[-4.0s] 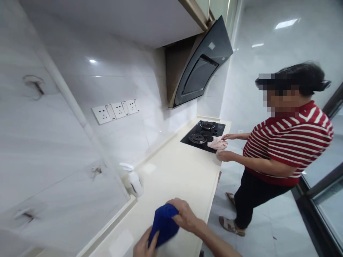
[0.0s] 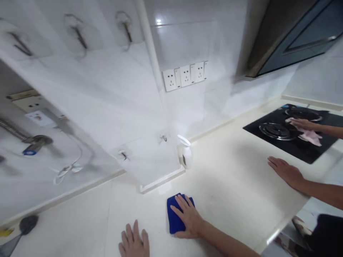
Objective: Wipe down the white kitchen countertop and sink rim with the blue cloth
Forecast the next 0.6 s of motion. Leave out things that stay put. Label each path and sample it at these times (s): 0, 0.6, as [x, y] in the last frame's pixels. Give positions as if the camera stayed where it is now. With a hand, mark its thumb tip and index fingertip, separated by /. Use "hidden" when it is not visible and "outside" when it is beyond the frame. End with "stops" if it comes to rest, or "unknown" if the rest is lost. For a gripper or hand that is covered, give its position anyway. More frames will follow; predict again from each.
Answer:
blue cloth: [180, 213] [177, 177]
right hand: [176, 237]/[171, 206] [177, 184]/[177, 174]

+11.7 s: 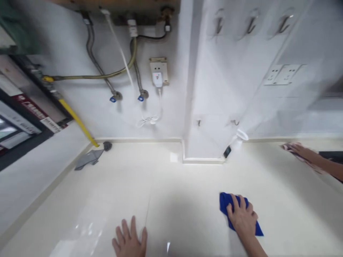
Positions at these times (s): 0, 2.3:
left hand: [139, 231]/[130, 219] outside

